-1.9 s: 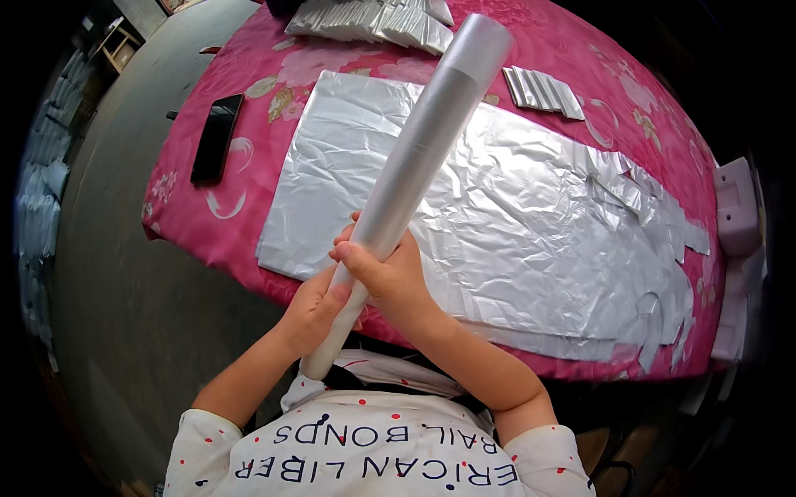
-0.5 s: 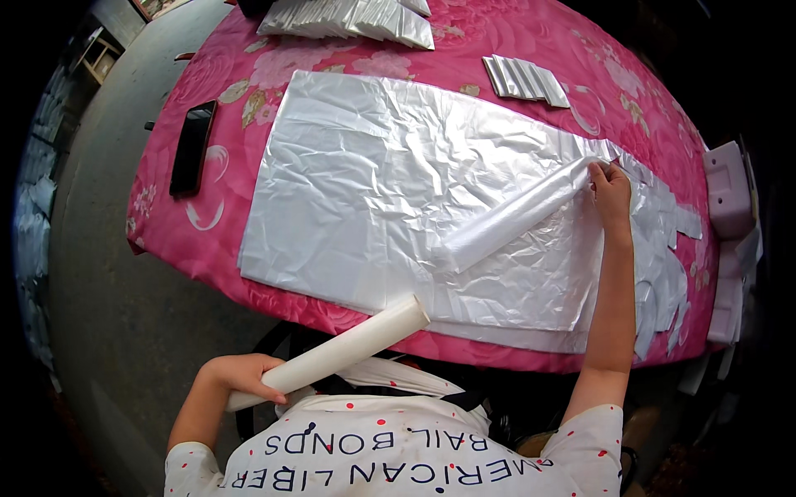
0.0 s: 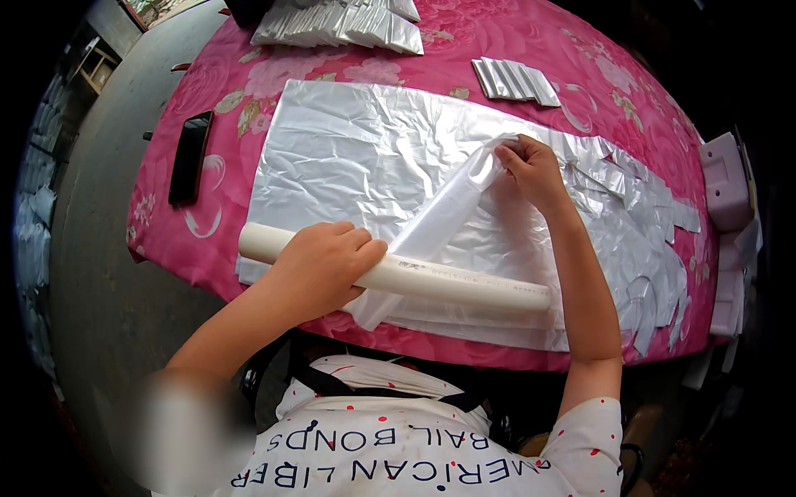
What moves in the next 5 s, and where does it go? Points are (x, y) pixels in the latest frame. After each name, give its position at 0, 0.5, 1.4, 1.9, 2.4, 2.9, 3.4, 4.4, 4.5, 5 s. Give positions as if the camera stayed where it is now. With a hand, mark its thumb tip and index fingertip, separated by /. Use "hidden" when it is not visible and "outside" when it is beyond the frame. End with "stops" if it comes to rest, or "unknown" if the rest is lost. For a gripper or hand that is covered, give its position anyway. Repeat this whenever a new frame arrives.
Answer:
white plastic pipe: (396, 273) (412, 254) (495, 170) (427, 186) (434, 131) stops
translucent white plastic bag: (435, 226) (441, 216) (430, 230) (427, 233) (425, 237) (424, 251) (434, 203) (431, 229) (429, 248) (434, 226)
left hand: (365, 286)/(375, 254) (393, 357)/(415, 293) (401, 357)/(425, 299) (412, 342)/(441, 320) (391, 350)/(417, 332) (393, 306)/(416, 276) (415, 244)/(408, 192) (403, 279)/(426, 254) (398, 302)/(423, 279) (418, 242)/(417, 201)
right hand: (497, 148)/(496, 154) (492, 137)/(493, 137) (533, 231)/(542, 190) (464, 206)/(448, 167) (460, 218)/(432, 182) (441, 298)/(427, 278) (439, 227)/(448, 253) (455, 257)/(431, 234) (446, 283)/(432, 264) (448, 234)/(449, 244)

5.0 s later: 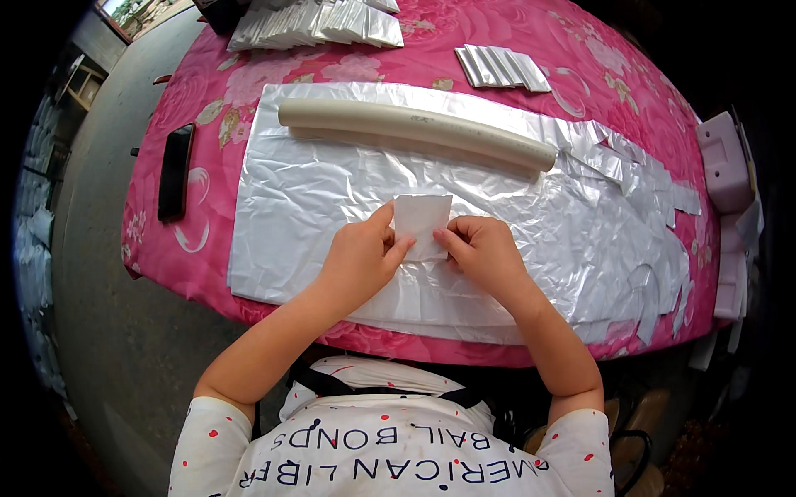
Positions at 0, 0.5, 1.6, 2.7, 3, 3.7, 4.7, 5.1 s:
white plastic pipe: (420, 127) (420, 127) (420, 127) (420, 127) (420, 127) (415, 137) (513, 237) (511, 238)
translucent white plastic bag: (422, 227) (434, 240) (305, 339) (498, 51) (499, 55) (525, 59) stops
translucent white plastic bag: (466, 203) (466, 203) (466, 203) (466, 203) (466, 203) (466, 203) (466, 203) (509, 215)
left hand: (408, 243)/(405, 200) (443, 263)/(434, 196) (339, 351)/(337, 336) (350, 351)/(358, 332) (352, 352)/(360, 334) (361, 358)/(368, 337) (535, 334)/(541, 284) (535, 330)/(541, 285)
right hand: (439, 232)/(441, 242) (438, 222)/(447, 240) (303, 372)/(286, 336) (501, 65)/(513, 72) (504, 68)/(516, 75) (502, 127)/(507, 116) (632, 239)/(639, 221) (650, 247)/(652, 246)

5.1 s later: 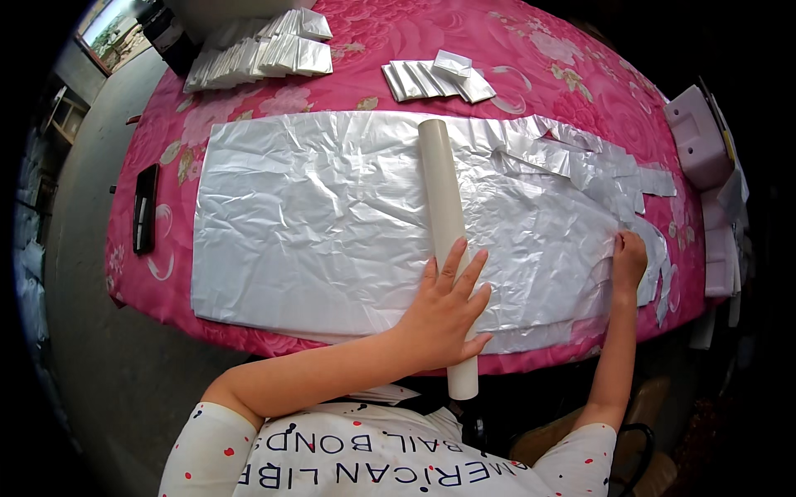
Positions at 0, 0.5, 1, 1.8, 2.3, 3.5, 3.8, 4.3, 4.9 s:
white plastic pipe: (449, 246) (447, 248) (447, 248) (446, 254) (435, 261) (435, 261) (445, 273) (427, 264) (417, 261)
translucent white plastic bag: (417, 224) (414, 227) (386, 230) (388, 226) (391, 220) (390, 235) (382, 238) (365, 230) (361, 226)
left hand: (484, 337)/(485, 290) (479, 309)/(479, 278) (244, 233)/(250, 214) (425, 283)/(426, 227) (429, 281)/(426, 227) (378, 244)/(353, 180) (335, 250)/(309, 195) (248, 273)/(226, 230) (270, 294)/(243, 244)
right hand: (619, 237)/(621, 235) (476, 343)/(479, 324) (481, 343)/(508, 314) (444, 368)/(460, 364) (453, 149)/(440, 161) (389, 276)/(382, 219) (448, 266)/(456, 210) (419, 269)/(421, 207) (457, 158)/(452, 124)

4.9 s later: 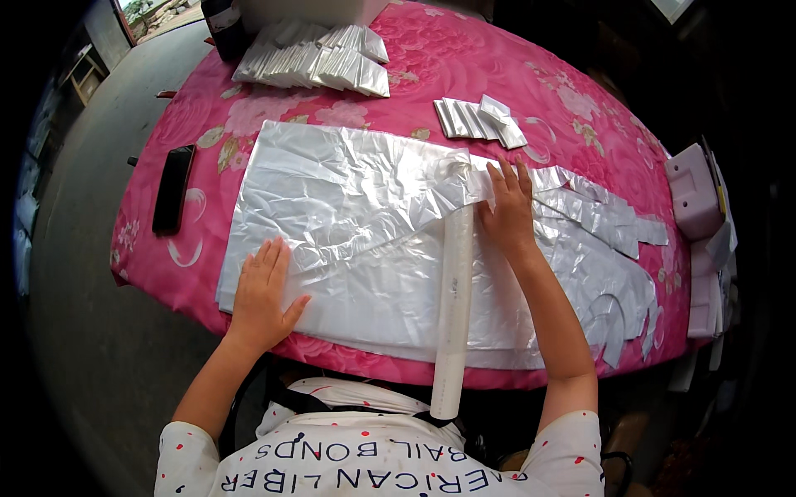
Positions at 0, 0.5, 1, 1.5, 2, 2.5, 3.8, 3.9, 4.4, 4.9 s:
white plastic pipe: (455, 283) (455, 283) (455, 283) (406, 280) (306, 267) (261, 265) (323, 231) (325, 229) (336, 234) (359, 251)
translucent white plastic bag: (379, 246) (376, 244) (375, 244) (366, 241) (307, 231) (265, 223) (341, 185) (339, 188) (348, 194) (388, 204)
right hand: (490, 197)/(492, 166) (596, 149)/(613, 130) (579, 254)/(600, 238) (372, 330)/(365, 271) (297, 286)/(284, 252) (246, 237)/(267, 182) (323, 294)/(311, 259) (331, 283)/(321, 249) (347, 289)/(336, 239) (341, 343)/(317, 280)

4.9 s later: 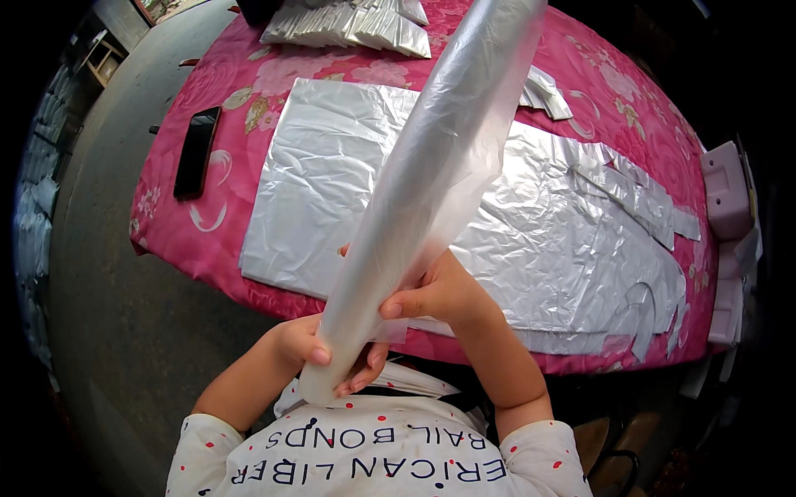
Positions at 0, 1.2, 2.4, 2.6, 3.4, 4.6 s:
white plastic pipe: (400, 214) (396, 286) (338, 344) (354, 381) (428, 256) (533, 173)
translucent white plastic bag: (435, 162) (420, 259) (539, 234) (523, 236) (441, 227) (439, 234)
left hand: (313, 360)/(379, 361) (345, 367)/(343, 349) (278, 388)/(290, 368) (265, 383)/(282, 358) (400, 358)/(433, 304) (422, 374)/(450, 327)
right hand: (377, 315)/(352, 243) (325, 358)/(327, 334) (607, 184)/(604, 188) (591, 179)/(589, 183) (473, 160)/(477, 167) (541, 201)/(545, 163)

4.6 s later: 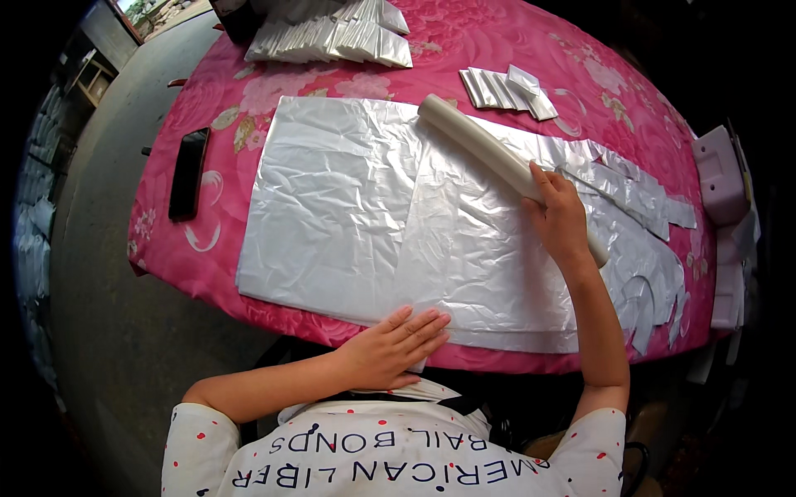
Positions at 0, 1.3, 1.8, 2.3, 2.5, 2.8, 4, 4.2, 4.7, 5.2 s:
white plastic pipe: (519, 175) (439, 167) stops
translucent white plastic bag: (429, 242) (420, 273) (424, 267) (426, 233) (426, 231) (422, 236) (425, 260) (421, 245) stops
left hand: (421, 380)/(445, 334) (397, 347)/(418, 326) (408, 292)/(414, 270) (422, 300)/(423, 244) (420, 297)/(421, 242) (407, 279)/(420, 234) (402, 279)/(406, 264) (406, 256)/(394, 222) (400, 256)/(384, 202) (417, 313)/(440, 296)
right hand: (529, 202)/(530, 164) (449, 323)/(418, 297) (443, 289)/(434, 275) (430, 263)/(445, 254) (438, 267)/(452, 234) (446, 284)/(426, 248) (445, 272)/(440, 268) (440, 255)/(444, 264) (440, 247)/(445, 265) (440, 248)/(443, 261)

